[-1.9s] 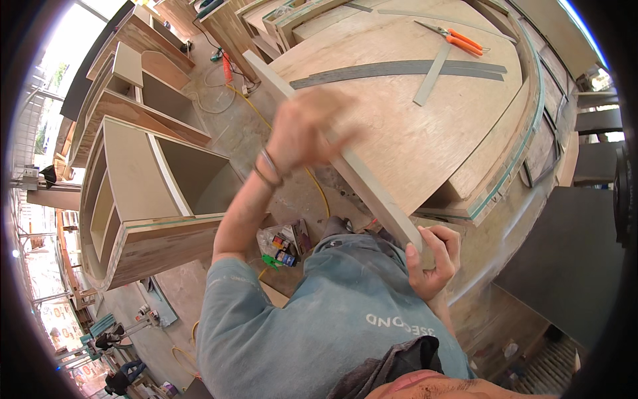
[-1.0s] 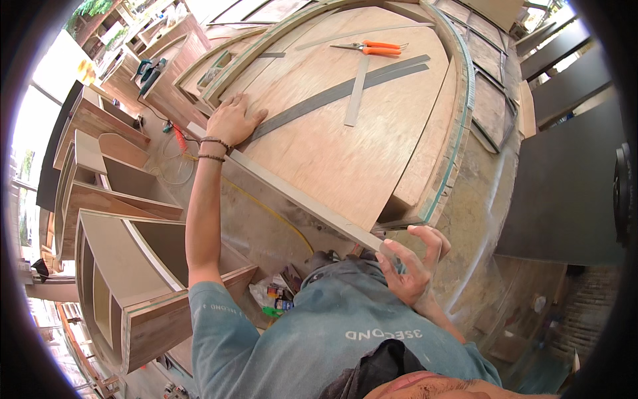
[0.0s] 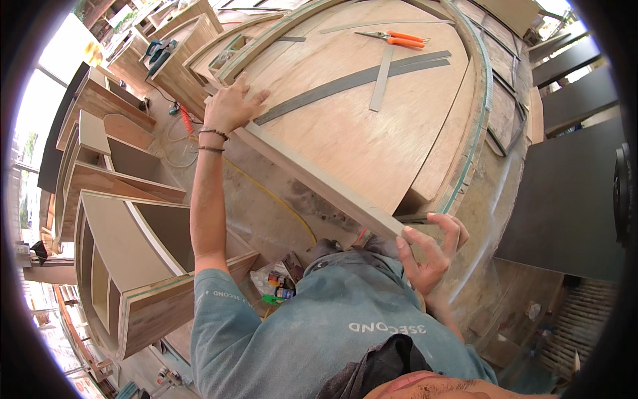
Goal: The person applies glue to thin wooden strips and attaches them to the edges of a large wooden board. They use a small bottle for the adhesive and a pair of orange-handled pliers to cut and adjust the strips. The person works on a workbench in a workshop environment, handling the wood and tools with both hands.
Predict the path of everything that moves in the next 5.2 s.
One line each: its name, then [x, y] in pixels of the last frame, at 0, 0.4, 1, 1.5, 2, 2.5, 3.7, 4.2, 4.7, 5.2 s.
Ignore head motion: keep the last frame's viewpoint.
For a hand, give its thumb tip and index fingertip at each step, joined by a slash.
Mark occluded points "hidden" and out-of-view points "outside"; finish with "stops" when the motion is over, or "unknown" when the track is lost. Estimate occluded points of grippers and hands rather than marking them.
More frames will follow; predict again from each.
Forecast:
plywood drawer with beige-edged front: [349, 138] [349, 136] [350, 131] [341, 127] [344, 119] [353, 110] [343, 116] [334, 111] [331, 112] [336, 107]
left hand: [267, 94]/[245, 78] [269, 92]/[246, 76] [243, 103]/[232, 88] [251, 139]/[238, 98] [256, 128]/[243, 93] [251, 121]/[245, 91] [246, 117]/[255, 84] [247, 118]/[253, 72] [245, 117]/[249, 78] [246, 115]/[243, 99]
right hand: [403, 242]/[410, 232] [405, 239]/[411, 230] [436, 223]/[438, 212] [339, 160]/[342, 145] [311, 173]/[317, 154] [331, 174]/[356, 168] [365, 203]/[396, 188] [342, 180]/[370, 171] [326, 174]/[351, 156] [303, 156]/[334, 158]

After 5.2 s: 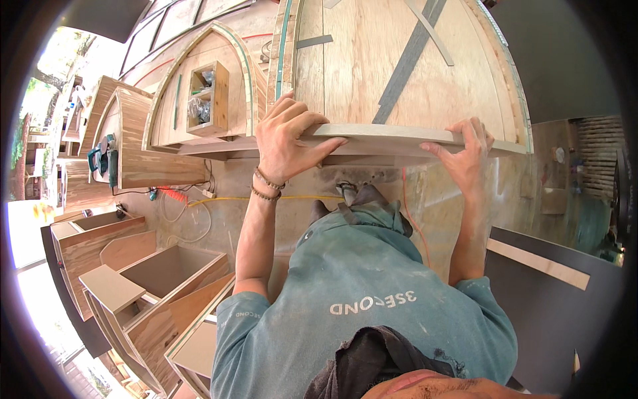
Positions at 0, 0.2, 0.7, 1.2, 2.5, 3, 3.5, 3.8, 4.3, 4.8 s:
plywood drawer with beige-edged front: [404, 82] [405, 87] [408, 94] [406, 140] [406, 157] stops
short beige edging piece: hidden hidden hidden hidden hidden hidden hidden hidden [327, 201] [355, 127]
left hand: [339, 139]/[323, 122] [341, 142]/[320, 132] [340, 155]/[319, 144] [324, 217]/[314, 195] [240, 227]/[242, 218] [238, 212]/[242, 201] [249, 206]/[253, 199] [248, 207]/[252, 198] [325, 207]/[324, 191] [351, 131]/[349, 124]
right hand: [423, 147]/[452, 134] [422, 151]/[452, 139] [424, 163]/[454, 151] [434, 218]/[457, 206] [321, 53]/[339, 46] [313, 57]/[328, 45] unknown

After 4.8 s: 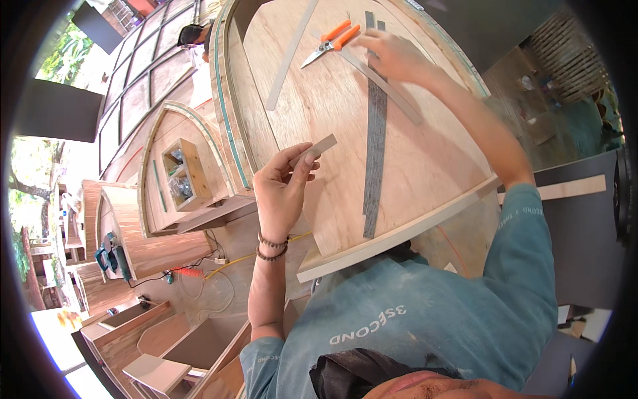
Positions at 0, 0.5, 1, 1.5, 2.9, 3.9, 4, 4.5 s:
orange-handled pliers: [332, 42] [349, 30] [401, 81] [382, 108] [386, 132] [358, 129] [359, 130] [369, 119]
long beige edging strip with dark back: [383, 84] [383, 84] [378, 72] [333, 81] [364, 42] [356, 64] [356, 65] [342, 66]
short beige edging piece: [317, 150] [322, 123] [345, 117] [348, 137] hidden hidden hidden [308, 167]
left hand: [314, 155]/[312, 149] [324, 128]/[320, 122] [346, 119]/[348, 118] [345, 145]/[359, 143] [322, 116]/[317, 82] [322, 130]/[321, 118] [327, 131]/[324, 114] [307, 179]/[315, 156]
right hand: [370, 58]/[356, 49] [362, 44]/[359, 33] [403, 103]/[415, 97] [350, 128]/[371, 123] [389, 135]/[389, 109] [365, 133]/[376, 132] [364, 134]/[377, 133] [385, 128]/[391, 106]

